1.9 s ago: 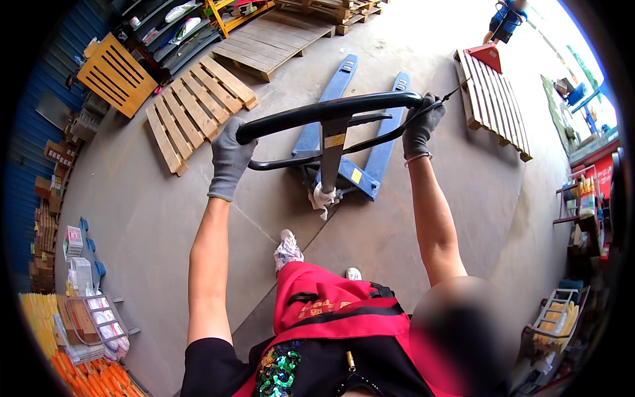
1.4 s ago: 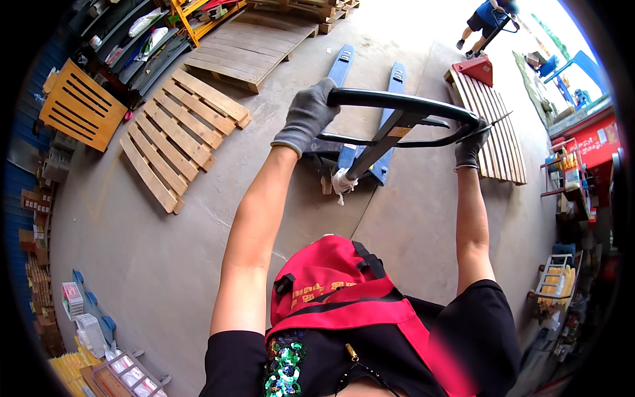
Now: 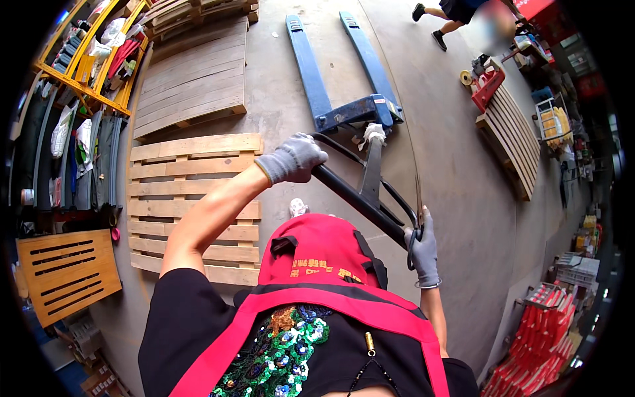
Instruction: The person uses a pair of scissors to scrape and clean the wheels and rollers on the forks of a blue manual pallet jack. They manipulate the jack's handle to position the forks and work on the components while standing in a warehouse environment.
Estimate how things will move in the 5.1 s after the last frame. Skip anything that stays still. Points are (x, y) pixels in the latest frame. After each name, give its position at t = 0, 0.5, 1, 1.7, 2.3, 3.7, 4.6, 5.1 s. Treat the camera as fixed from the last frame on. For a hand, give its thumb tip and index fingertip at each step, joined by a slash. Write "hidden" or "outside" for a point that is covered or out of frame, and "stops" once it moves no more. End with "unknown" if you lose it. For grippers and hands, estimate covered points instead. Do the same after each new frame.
blue manual pallet jack: (357, 111) (334, 152) (319, 202) (330, 263) (352, 282) (407, 221) (410, 158) (402, 136)
black-handled scissors: (418, 223) (392, 300) (426, 363) (481, 367) outside (540, 298) (549, 142) (545, 114)
left hand: (307, 164)/(309, 164) (245, 224)/(244, 225) (274, 359)/(273, 360) outside (330, 392)/outside (503, 245)/(505, 245) (496, 173)/(501, 173) (494, 139)/(497, 137)
right hand: (407, 230)/(425, 207) (374, 303)/(404, 278) (409, 362)/(434, 349) (467, 367)/(485, 353) (445, 395)/(454, 388) (538, 287)/(540, 283) (543, 140)/(546, 133) (538, 113)/(540, 106)

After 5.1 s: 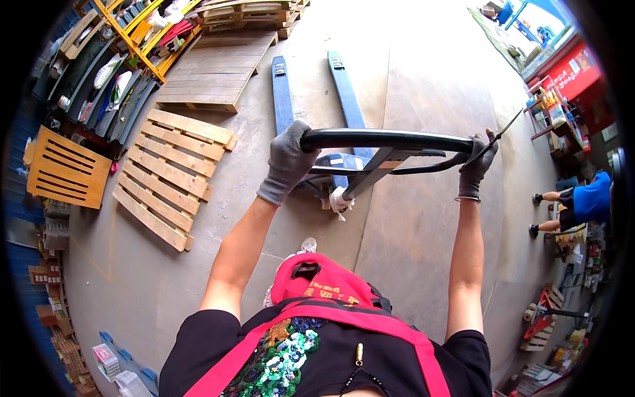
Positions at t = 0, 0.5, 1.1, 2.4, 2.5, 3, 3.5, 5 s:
blue manual pallet jack: (332, 165) (331, 162) (344, 165) (317, 170) stops
black-handled scissors: (495, 139) (445, 99) (459, 112) (285, 144) (280, 125) (281, 104) (265, 78) (218, 84)
left hand: (317, 139)/(309, 133) (359, 143)/(345, 131) (370, 175)/(354, 167) (169, 198)/(171, 200) (166, 187)/(169, 189) (176, 115)/(177, 118) (190, 83)/(192, 85) (236, 37)/(238, 40)
right hand: (479, 135)/(488, 127) (437, 111)/(441, 95) (456, 135)/(468, 113) (253, 131)/(261, 123) (244, 115)/(253, 108) (253, 85)/(267, 84) (245, 58)/(256, 58) (285, 72)/(283, 77)

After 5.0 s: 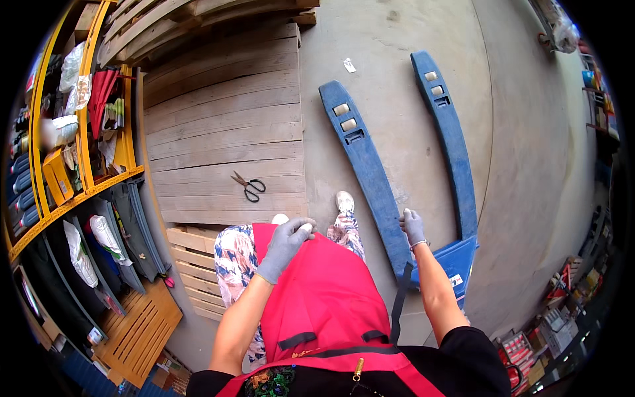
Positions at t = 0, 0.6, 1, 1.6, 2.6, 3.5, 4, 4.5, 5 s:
blue manual pallet jack: (446, 262) (446, 262) (446, 262) (391, 199) (393, 189) (397, 178) (400, 185) (396, 193) (392, 189)
left hand: (308, 226)/(313, 225) (296, 109)/(298, 114) (319, 91)/(316, 98) (315, 82)/(326, 87) (313, 87)/(322, 94) (307, 97)/(316, 101) stops
right hand: (404, 209)/(400, 213) (365, 185)/(361, 189) (375, 130)/(376, 134) (372, 134)/(372, 139) (371, 139)/(370, 145) (368, 142)/(367, 149) (368, 139)/(369, 145) (368, 208)/(359, 206) (358, 178)/(366, 183)

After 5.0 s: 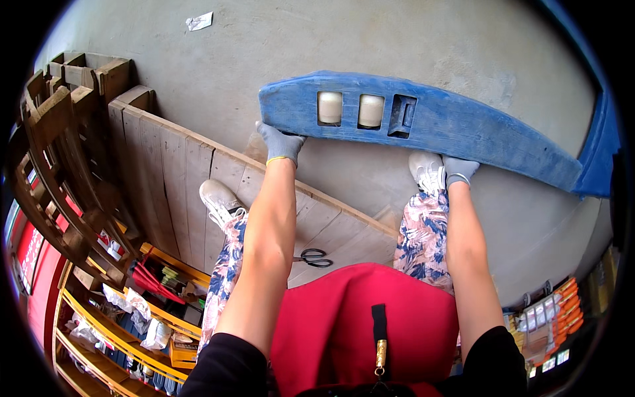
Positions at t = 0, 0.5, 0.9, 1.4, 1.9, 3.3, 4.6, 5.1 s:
blue manual pallet jack: (516, 147) (525, 149) (526, 149) (516, 148) (520, 152) (512, 147) (523, 150) (526, 157)
left hand: (256, 121)/(280, 105) (259, 117)/(279, 105) (255, 123)/(276, 110) (266, 135)/(292, 114) (290, 129)/(298, 116) (284, 116)/(297, 115) (250, 80)/(260, 98) (248, 88)/(262, 107)
right hand: (446, 140)/(461, 133) (446, 142)/(457, 134) (446, 146)/(458, 136) (447, 143)/(457, 132) (445, 146)/(457, 134) (441, 141)/(450, 132) (425, 142)/(432, 134) (424, 147)/(433, 140)

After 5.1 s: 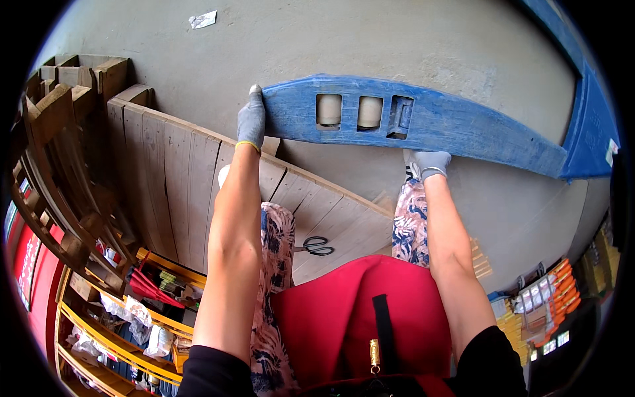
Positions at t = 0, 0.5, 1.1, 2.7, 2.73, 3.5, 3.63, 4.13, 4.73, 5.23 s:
blue manual pallet jack: (511, 141) (504, 153) (504, 152) (474, 144) (472, 143) (460, 142) (462, 139) (482, 142) (499, 162) (495, 166)
left hand: (252, 88)/(263, 107) (260, 106)/(272, 126) (257, 126)/(269, 143) (326, 111)/(322, 119) (326, 112)/(322, 120) (331, 115)/(328, 128) (332, 114)/(328, 128) (334, 112)/(328, 128) (320, 113)/(311, 120) (328, 126)/(319, 132)
right hand: (416, 138)/(424, 131) (421, 151)/(431, 141) (414, 160)/(425, 149) (416, 163)/(426, 151) (416, 164)/(426, 151) (418, 165)/(429, 151) (418, 168)/(430, 154) (424, 171)/(433, 164) (438, 153)/(430, 138) (419, 163)/(424, 153)

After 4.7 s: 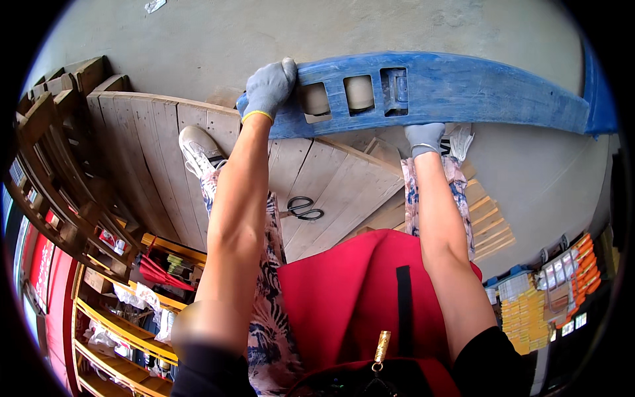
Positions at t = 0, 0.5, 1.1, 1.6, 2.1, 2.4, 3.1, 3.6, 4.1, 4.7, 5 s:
blue manual pallet jack: (511, 95) (508, 100) (516, 107) (526, 108) (445, 99) stops
black-handled scissors: (297, 210) (297, 210) (297, 210) (297, 210) (297, 210) (297, 210) (297, 210) (297, 210) (307, 200) (423, 239) (400, 220)
left hand: (291, 63)/(284, 73) (301, 76)/(294, 85) (310, 82)/(302, 97) (305, 80)/(298, 80) (372, 292)/(375, 276) (345, 304)/(335, 288) (283, 295)/(278, 287) (287, 311)/(283, 308) (271, 299)/(269, 295) (360, 327)/(355, 318) (346, 238)/(337, 227)
right hand: (441, 104)/(430, 87) (419, 116)/(424, 106) (431, 121)/(433, 116) (387, 145)/(383, 142) (407, 175)/(401, 172) (382, 153)/(377, 148) (306, 221)/(306, 215) (298, 224)/(296, 225) (293, 185)/(308, 194) (416, 221)/(419, 219) (390, 209)/(396, 207)

